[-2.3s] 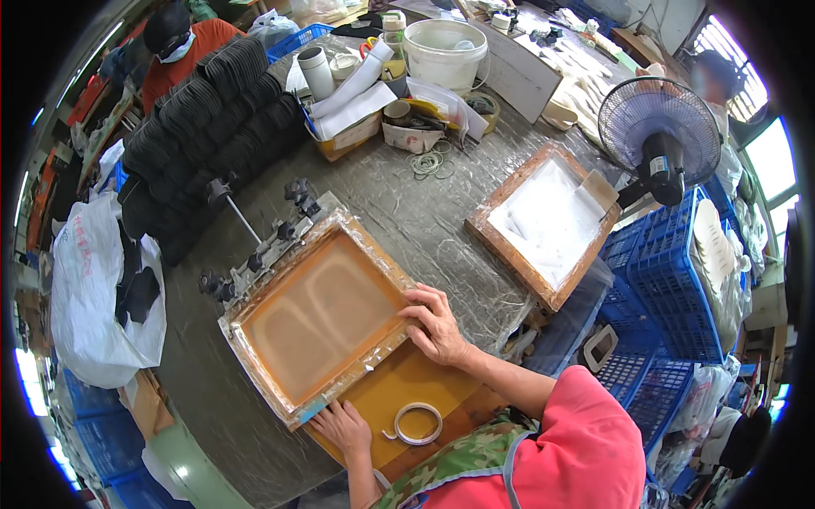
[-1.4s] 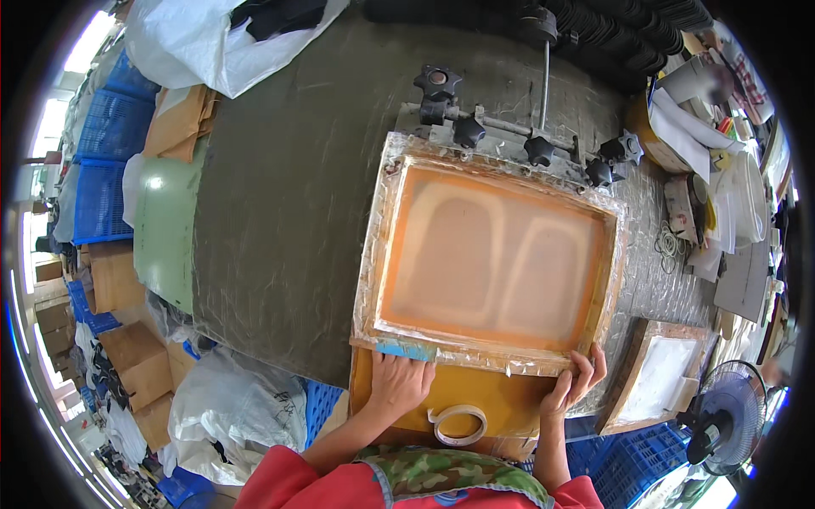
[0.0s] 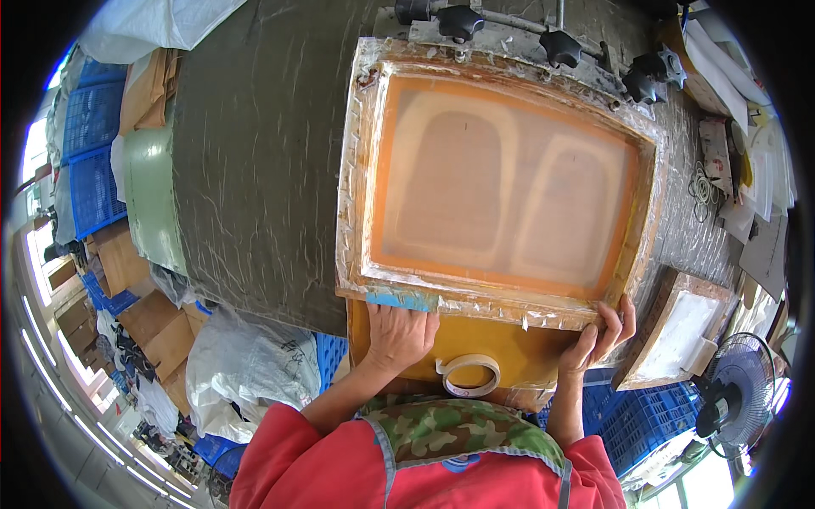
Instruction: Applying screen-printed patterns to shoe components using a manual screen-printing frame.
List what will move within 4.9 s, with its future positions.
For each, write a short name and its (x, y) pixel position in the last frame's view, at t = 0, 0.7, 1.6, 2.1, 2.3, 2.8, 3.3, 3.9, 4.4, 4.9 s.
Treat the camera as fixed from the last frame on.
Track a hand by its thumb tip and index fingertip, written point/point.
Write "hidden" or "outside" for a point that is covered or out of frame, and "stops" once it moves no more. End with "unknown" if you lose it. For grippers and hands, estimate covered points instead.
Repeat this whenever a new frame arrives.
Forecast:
left hand: (430, 315)/(425, 281) (422, 329)/(416, 297) (403, 315)/(416, 289) (445, 312)/(435, 279) (443, 312)/(432, 283) (447, 315)/(435, 287) (446, 318)/(435, 285) unknown
right hand: (593, 326)/(602, 305) (591, 322)/(597, 303) (589, 308)/(595, 291) (594, 318)/(600, 300) stops

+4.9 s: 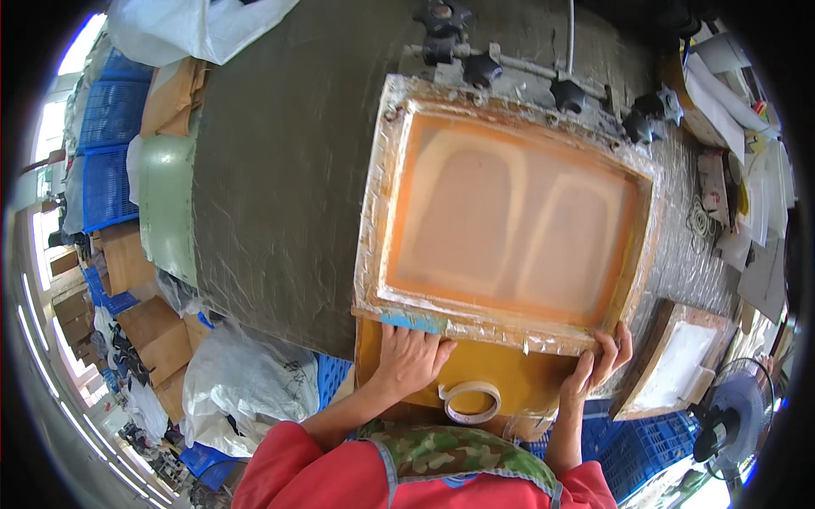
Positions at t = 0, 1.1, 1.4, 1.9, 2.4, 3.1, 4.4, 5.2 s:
left hand: (451, 346)/(439, 317) (415, 346)/(433, 326) (419, 345)/(437, 328) (412, 349)/(432, 327) (439, 344)/(430, 311) (438, 336)/(428, 313) (370, 320)/(364, 300) (422, 355)/(432, 326)
right hand: (588, 353)/(597, 335) (593, 330)/(596, 323) (596, 329)/(601, 323) (601, 336)/(599, 337) (595, 343)/(596, 340) unknown

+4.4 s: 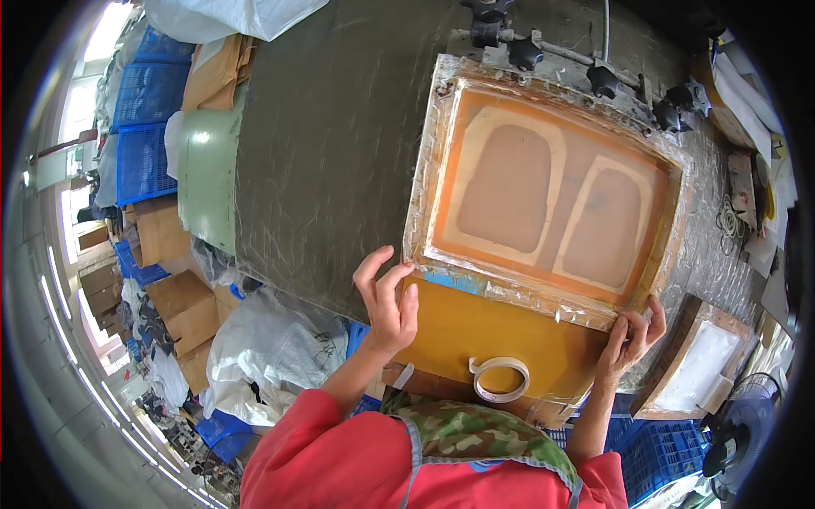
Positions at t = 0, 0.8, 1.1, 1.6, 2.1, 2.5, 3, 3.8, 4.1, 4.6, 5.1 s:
left hand: (409, 286)/(405, 265) (455, 328)/(468, 299) (472, 322)/(470, 294) (471, 322)/(469, 294) (440, 331)/(457, 318) (418, 306)/(428, 300) (412, 282)/(411, 262) (429, 307)/(445, 298) (453, 320)/(475, 303) (457, 324)/(476, 303) (474, 332)/(473, 299)
right hand: (624, 318)/(624, 315) (616, 332)/(627, 318) (617, 332)/(628, 316) (617, 332)/(627, 316) (611, 322)/(621, 311) (612, 321)/(625, 313) (608, 325)/(620, 318) (612, 323)/(624, 315) (611, 323)/(622, 314) (617, 327)/(624, 315) (615, 332)/(624, 321)

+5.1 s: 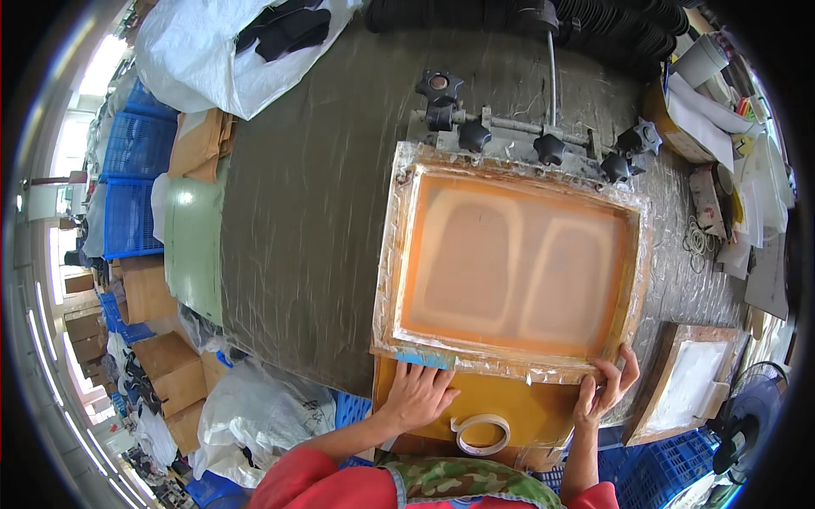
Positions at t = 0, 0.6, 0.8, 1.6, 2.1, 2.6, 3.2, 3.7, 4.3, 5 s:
left hand: (454, 393)/(450, 363) (459, 387)/(447, 355) (458, 387)/(446, 353) (420, 400)/(435, 384) (398, 353)/(385, 320) (404, 348)/(395, 309) (429, 395)/(440, 380) (471, 385)/(466, 360) (470, 385)/(465, 360) (432, 403)/(447, 385)
right hand: (589, 376)/(598, 363) (587, 375)/(598, 362) (587, 376)/(597, 362) (587, 370)/(595, 361) (588, 368)/(594, 358) (591, 364)/(601, 350) (562, 375)/(597, 355) (567, 387)/(605, 361) unknown

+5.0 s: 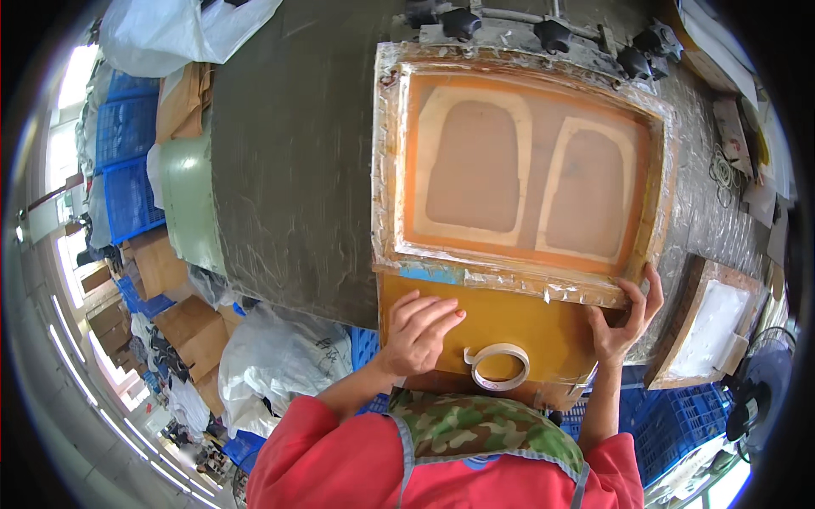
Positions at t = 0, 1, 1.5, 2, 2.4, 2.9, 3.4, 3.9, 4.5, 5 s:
left hand: (442, 333)/(459, 312) (396, 273)/(387, 245) (399, 272)/(392, 248) (401, 273)/(391, 244) (400, 275)/(393, 248) (403, 285)/(393, 264) (449, 317)/(466, 294) (480, 316)/(472, 286) (464, 329)/(472, 303) (454, 344)/(473, 323)

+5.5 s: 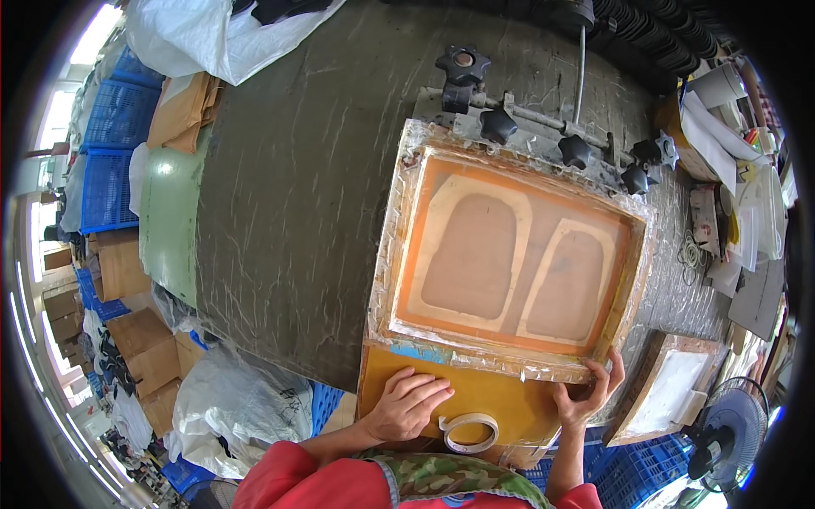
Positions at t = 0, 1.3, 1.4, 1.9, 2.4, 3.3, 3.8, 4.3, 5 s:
wooden screen-printing frame with orange mesh: (513, 252) (516, 253) (515, 254) (515, 254) (513, 255) (515, 260) (516, 263) stops
left hand: (430, 408)/(448, 390) (430, 405)/(448, 390) (430, 405)/(448, 390) (427, 394)/(446, 379) (411, 380)/(431, 363) (379, 356)/(379, 332) (374, 352)/(371, 328) (367, 356)/(368, 334) (371, 362)/(356, 340)
right hand: (559, 382)/(587, 365) (560, 382)/(588, 363) (560, 383)/(588, 364) (561, 383)/(588, 364) (560, 382)/(588, 365) (562, 378)/(588, 360) (556, 378)/(587, 360) (559, 398)/(580, 388) (533, 384)/(545, 364)

